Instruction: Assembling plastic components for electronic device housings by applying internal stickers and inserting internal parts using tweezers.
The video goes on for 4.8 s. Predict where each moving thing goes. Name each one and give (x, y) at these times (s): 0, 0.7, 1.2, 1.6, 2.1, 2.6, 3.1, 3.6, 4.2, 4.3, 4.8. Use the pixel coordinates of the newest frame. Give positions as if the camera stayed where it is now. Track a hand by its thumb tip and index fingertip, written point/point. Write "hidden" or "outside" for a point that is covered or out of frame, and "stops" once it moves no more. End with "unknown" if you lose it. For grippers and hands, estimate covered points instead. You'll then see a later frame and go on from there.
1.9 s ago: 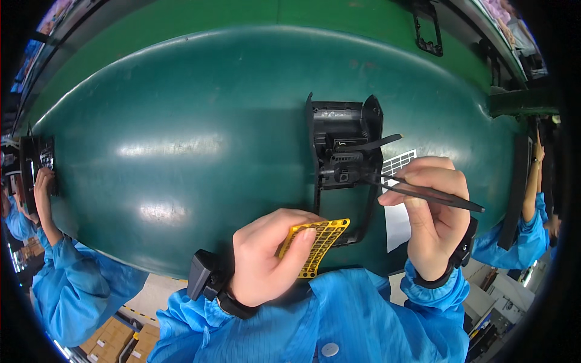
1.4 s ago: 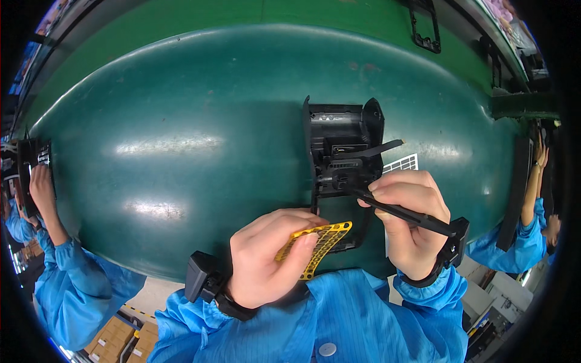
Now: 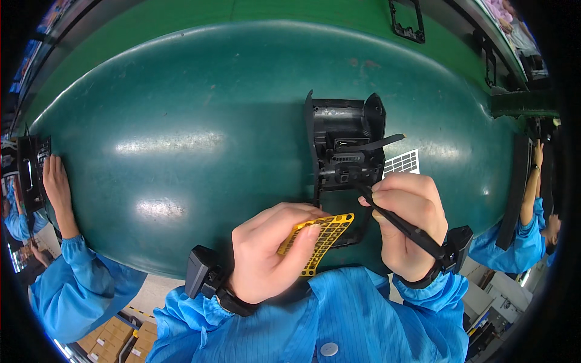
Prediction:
black tweezers: (404, 225) (424, 23) (444, 88) (447, 194) (429, 176) (425, 178) (427, 176) (441, 183) (373, 198) (371, 199) (367, 201)
yellow sticker sheet: (320, 241) (347, 241) (189, 200) (370, 280) hidden hidden hidden (347, 255) (302, 251) stops
black plastic housing: (348, 166) (365, 163) (179, 127) (68, 169) stops
black plastic housing: (407, 15) (398, 4) (369, 113) (326, 178) (326, 178) (326, 178) (326, 178) (319, 179) (338, 174) stops
left hand: (314, 225)/(318, 218) (340, 223)/(342, 225) (150, 173)/(166, 163) (355, 286)/(342, 275) (375, 243)/(372, 237) (375, 238)/(370, 231) (380, 234)/(374, 230) (338, 246)/(331, 245) (293, 232)/(293, 232) stops
right hand: (369, 209)/(378, 196) (420, 20)/(429, 23) (397, 166)/(410, 160) (444, 196)/(417, 191) (424, 183)/(423, 168) (419, 183)/(421, 168) (422, 182)/(423, 167) (443, 183)/(439, 171) (358, 206)/(364, 187) (356, 208)/(362, 189) (351, 207)/(358, 190)

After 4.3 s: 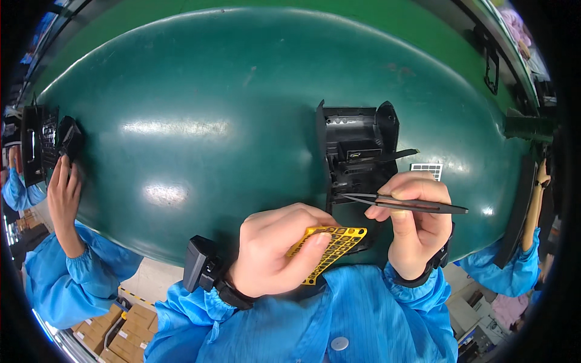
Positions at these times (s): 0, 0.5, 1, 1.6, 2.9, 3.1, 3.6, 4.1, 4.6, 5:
black tweezers: (406, 204) (402, 206) (401, 210) (418, 220) (424, 185) (426, 183) (430, 186) (435, 189) (433, 187) (421, 189)
yellow sticker sheet: (330, 252) (330, 251) (329, 251) (330, 250) (330, 254) (334, 254) (343, 255) (350, 257) (348, 257) (329, 253)
left hand: (323, 232)/(320, 233) (324, 235)/(323, 232) (325, 234)/(319, 233) (319, 230)/(324, 229) (323, 232)/(324, 231) (328, 232)/(327, 230) (338, 235)/(335, 232) (346, 238)/(342, 234) (345, 238)/(341, 234) (325, 232)/(323, 229)
right hand: (390, 211)/(398, 193) (386, 210)/(395, 194) (379, 213)/(392, 195) (414, 227)/(421, 204) (421, 191)/(419, 171) (423, 189)/(421, 170) (425, 191)/(425, 173) (430, 195)/(430, 177) (430, 193)/(430, 175) (411, 195)/(414, 176)

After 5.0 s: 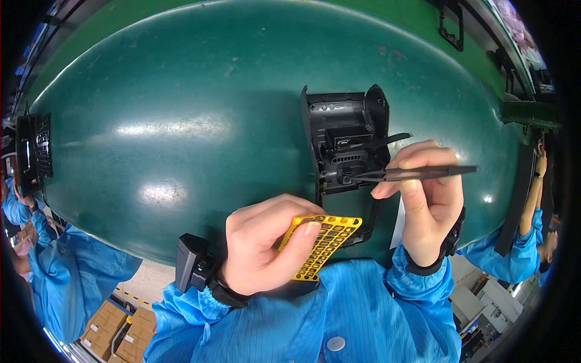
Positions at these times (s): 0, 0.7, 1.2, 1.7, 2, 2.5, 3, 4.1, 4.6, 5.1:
black tweezers: (415, 173) (483, 117) (444, 19) (396, 210) (478, 183) (443, 172) (441, 172) (419, 193) (417, 198) (413, 200)
yellow sticker sheet: (322, 245) (354, 250) (306, 191) (325, 240) hidden hidden hidden (348, 246) stops
black plastic housing: (348, 163) (361, 168) (296, 120) (231, 90) stops
black plastic housing: (450, 23) (450, 23) (429, 16) (383, 163) stops
left hand: (315, 223)/(315, 220) (343, 238)/(340, 236) (279, 154)/(293, 152) (296, 222)/(293, 209) (409, 265)/(407, 258) (397, 240)/(395, 234) (399, 240)/(395, 234) (344, 224)/(348, 216) stops
right hand: (405, 180)/(407, 160) (499, 113)/(492, 99) (441, 28)/(443, 34) (389, 211)/(400, 203) (479, 176)/(453, 178) (438, 178)/(437, 164) (434, 178)/(434, 163) (406, 197)/(412, 180) (405, 202)/(410, 185) (397, 203)/(407, 186)

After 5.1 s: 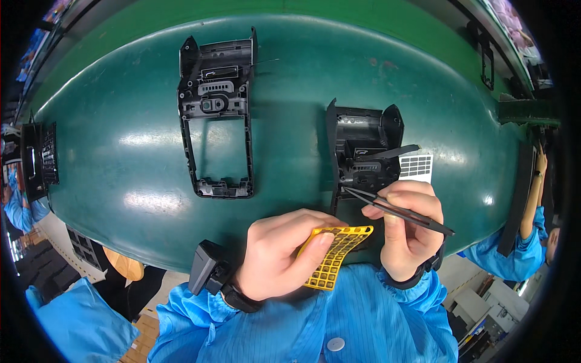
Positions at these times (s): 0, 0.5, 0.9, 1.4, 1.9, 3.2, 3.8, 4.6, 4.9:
black tweezers: (399, 211) (400, 207) (407, 208) (404, 221) (403, 223) (414, 185) (415, 190) (489, 59) (462, 39)
yellow sticker sheet: (332, 255) (333, 252) (333, 252) (334, 253) (334, 253) (333, 252) (333, 252) (350, 241) (337, 195)
black plastic housing: (365, 173) (365, 173) (365, 173) (365, 173) (365, 173) (365, 173) (365, 173) (362, 163) (338, 113)
black plastic housing: (485, 58) (485, 58) (485, 58) (485, 58) (485, 58) (485, 58) (485, 58) (485, 58) (446, 27)
right hand: (382, 213)/(392, 196) (387, 213)/(395, 194) (394, 213)/(401, 195) (397, 232)/(398, 207) (396, 230)/(397, 209) (412, 189)/(411, 172) (404, 197)/(407, 181) (479, 63)/(475, 64) (458, 43)/(463, 43)

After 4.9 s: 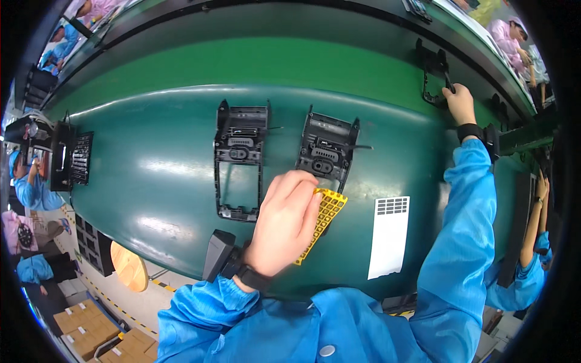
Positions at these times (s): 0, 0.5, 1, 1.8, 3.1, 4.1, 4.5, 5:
black tweezers: (449, 83) (372, 232) (418, 237) (434, 206) (433, 206) (446, 212) (382, 214) (358, 211)
yellow sticker sheet: (321, 222) (212, 185) (173, 197) (390, 261) (390, 256) (305, 262) (309, 273) (310, 270)
black plastic housing: (324, 163) (202, 123) (160, 121) stops
black plastic housing: (434, 74) (343, 190) (318, 195) (318, 195) (318, 195) (320, 194) (325, 195) (327, 193)
left hand: (313, 195)/(314, 193) (196, 150)/(200, 150) (147, 175)/(153, 165) (383, 254)/(377, 247) (377, 247)/(377, 238) (296, 239)/(302, 238) (304, 244)/(315, 245) (303, 247)/(310, 248)
right hand: (445, 88)/(451, 87) (364, 234)/(377, 227) (414, 228)/(398, 224) (428, 210)/(432, 200) (426, 210)/(430, 200) (445, 213)/(446, 205) (374, 218)/(380, 203) (345, 216)/(351, 202)

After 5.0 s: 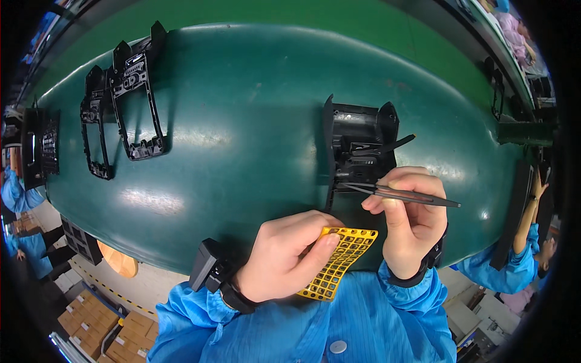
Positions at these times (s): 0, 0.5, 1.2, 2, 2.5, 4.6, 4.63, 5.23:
black tweezers: (401, 194) (401, 194) (399, 198) (421, 217) (405, 218) (412, 176) (412, 176) (401, 226)
right hand: (385, 199)/(395, 183) (384, 197)/(394, 183) (380, 202)/(394, 185) (405, 228)/(418, 201) (390, 230)/(397, 207) (403, 183)/(409, 164) (403, 183)/(410, 164) (371, 214)/(392, 206)

